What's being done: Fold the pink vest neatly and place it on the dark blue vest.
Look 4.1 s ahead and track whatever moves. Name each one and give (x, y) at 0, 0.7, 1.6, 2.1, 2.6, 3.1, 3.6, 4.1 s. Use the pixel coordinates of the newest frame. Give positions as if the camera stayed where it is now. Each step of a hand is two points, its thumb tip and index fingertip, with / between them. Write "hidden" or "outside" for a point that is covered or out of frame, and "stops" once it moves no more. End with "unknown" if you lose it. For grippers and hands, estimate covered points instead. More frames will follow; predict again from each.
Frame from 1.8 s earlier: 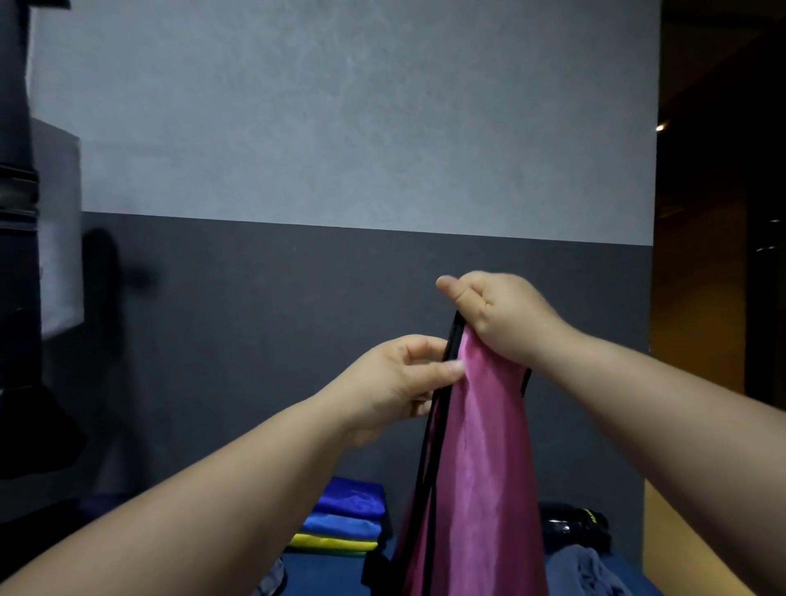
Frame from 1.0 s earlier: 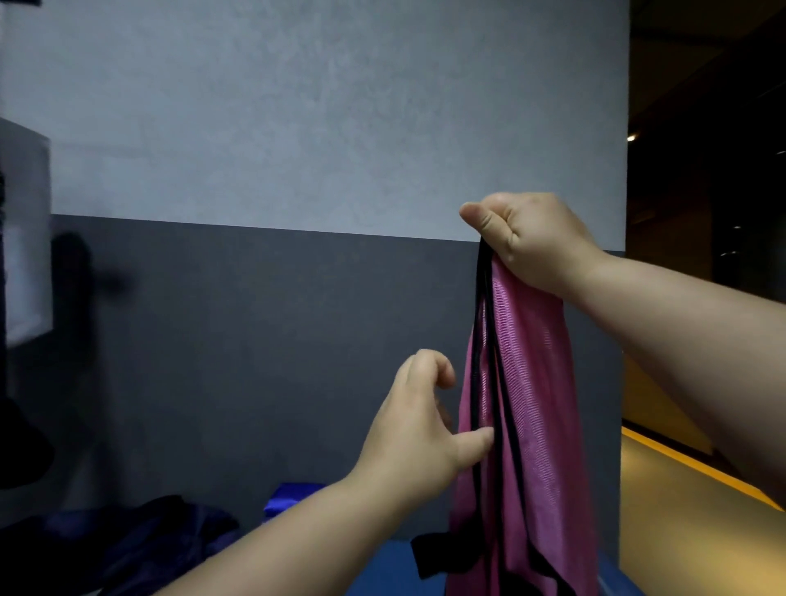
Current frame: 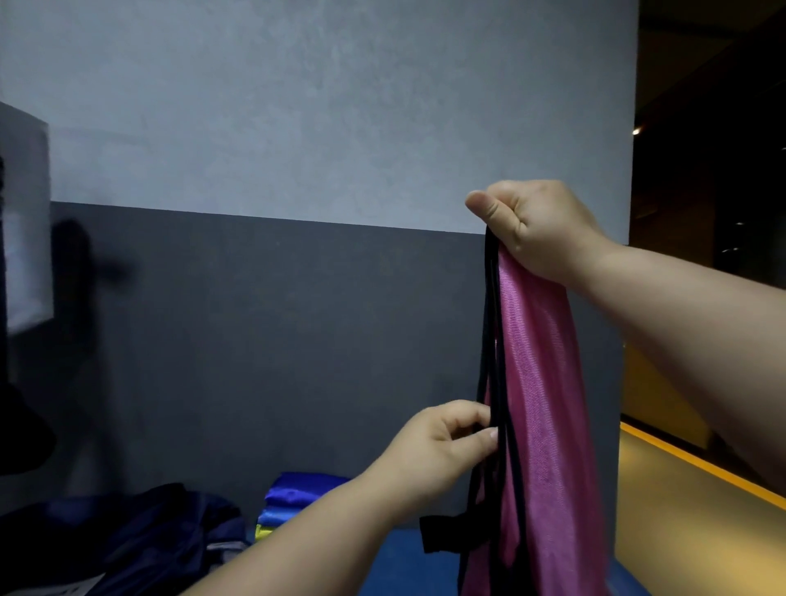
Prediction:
pink satin vest with black trim: (540, 430) (520, 432) (526, 434) (522, 425) (514, 426) (502, 420) (506, 411) (509, 415)
left hand: (498, 430)/(510, 436) (427, 451)/(416, 476) (429, 465)/(474, 474) (479, 460)/(458, 464) (424, 439)/(455, 438) (449, 437)/(426, 436) (416, 418)/(405, 435) (423, 415)/(396, 451)
right hand: (467, 192)/(513, 226) (495, 189)/(540, 221) (474, 193)/(516, 226) (484, 182)/(526, 218) (504, 177)/(544, 214) (463, 169)/(509, 207) (515, 179)/(551, 222) (518, 186)/(551, 229)

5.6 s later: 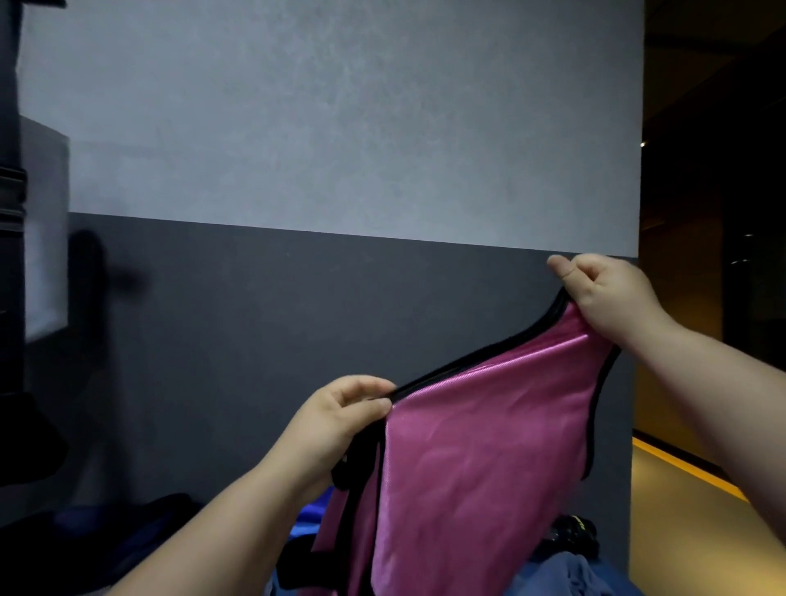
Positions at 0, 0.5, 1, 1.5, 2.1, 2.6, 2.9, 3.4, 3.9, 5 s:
pink satin vest with black trim: (464, 467) (425, 524) (428, 548) (369, 500) outside outside outside outside outside outside
left hand: (390, 409)/(400, 401) (424, 424)/(421, 418) (415, 456)/(386, 423) (341, 469)/(349, 452) outside outside (350, 595)/(345, 583) outside outside/(317, 590) outside
right hand: (549, 257)/(583, 296) (424, 424)/(422, 408) (406, 444)/(417, 455) (422, 394)/(419, 402) outside outside (502, 573)/outside (515, 581)/outside (518, 583)/outside (522, 583)/outside

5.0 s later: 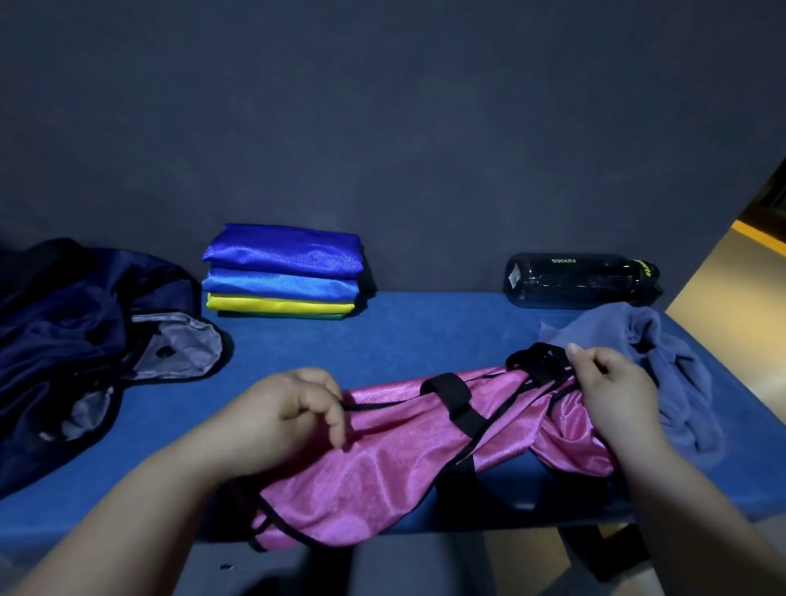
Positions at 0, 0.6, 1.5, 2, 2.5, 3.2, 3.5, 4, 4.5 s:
left hand: (312, 425)/(343, 449) (335, 407)/(338, 405) (359, 412)/(348, 409) (334, 431)/(333, 423) (319, 440)/(335, 415) (311, 420)/(341, 410) (341, 406)/(335, 405) (313, 334)/(294, 364) (296, 366)/(310, 377)

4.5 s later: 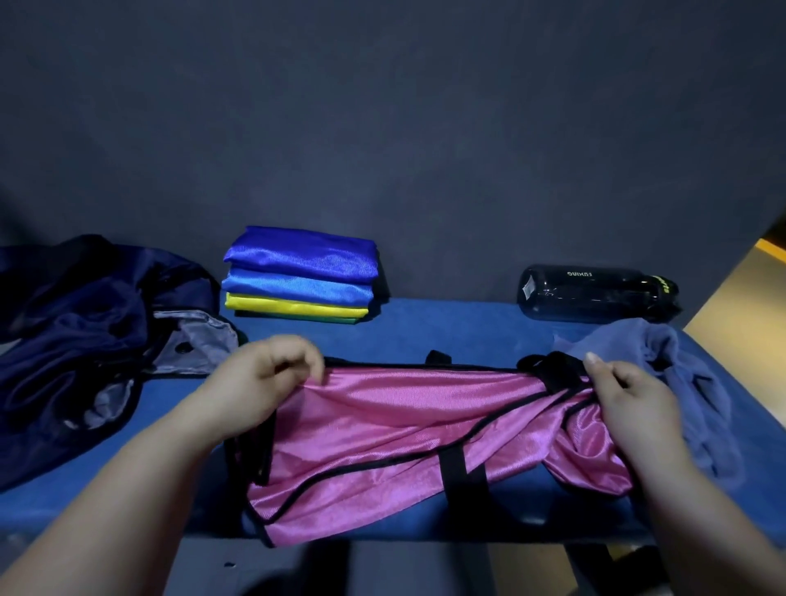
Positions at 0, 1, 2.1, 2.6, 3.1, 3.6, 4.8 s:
pink satin vest with black trim: (427, 436) (435, 446) (437, 436) (447, 433) (457, 427) (461, 428) (455, 428)
left hand: (311, 368)/(324, 379) (350, 491)/(343, 468) (336, 426)/(339, 435) (348, 455)/(348, 446) (318, 424)/(351, 439) (343, 431)/(340, 438) (339, 446)/(330, 431)

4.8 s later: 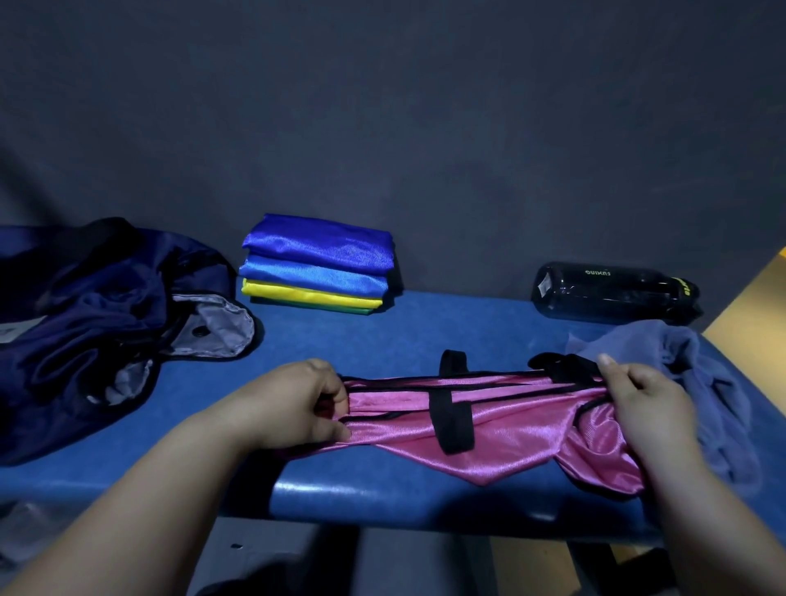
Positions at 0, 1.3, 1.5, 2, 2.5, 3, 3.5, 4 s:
pink satin vest with black trim: (467, 421) (367, 422) (373, 424) (391, 435) (423, 423) (410, 427) (416, 430) (401, 431)
left hand: (352, 433)/(343, 418) (153, 273)/(158, 272) (229, 319)/(238, 318) (421, 387)/(414, 381) (454, 427)/(448, 361) (550, 416)/(533, 367) (546, 432)/(531, 371) (484, 313)/(513, 354)
right hand: (600, 354)/(602, 391) (544, 358)/(561, 352) (499, 361)/(518, 357) (575, 374)/(614, 356) (711, 339)/(717, 294) (701, 384)/(736, 387) (705, 370)/(712, 386) (527, 368)/(538, 335)

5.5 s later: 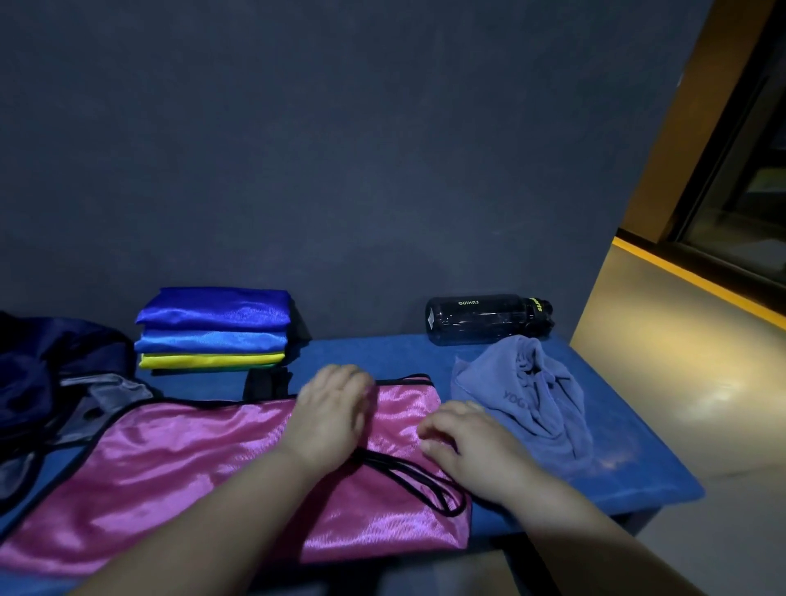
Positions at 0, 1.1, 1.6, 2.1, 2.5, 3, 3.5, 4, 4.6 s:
pink satin vest with black trim: (258, 473) (275, 463) (292, 453) (294, 457) (294, 457) (296, 457) (309, 449) (274, 452) (260, 458)
left hand: (361, 402)/(370, 385) (374, 450)/(368, 399) (401, 423)/(388, 389) (392, 416)/(381, 376) (384, 420)/(369, 376) (373, 468)/(372, 411) (388, 476)/(380, 418) (288, 408)/(300, 397) (224, 431)/(226, 387)
right hand: (415, 440)/(414, 428) (434, 365)/(440, 370) (410, 392)/(414, 360) (407, 446)/(425, 388) (469, 390)/(481, 390) (448, 400)/(471, 412) (425, 378)/(430, 374) (329, 360)/(347, 355) (304, 378)/(291, 360)

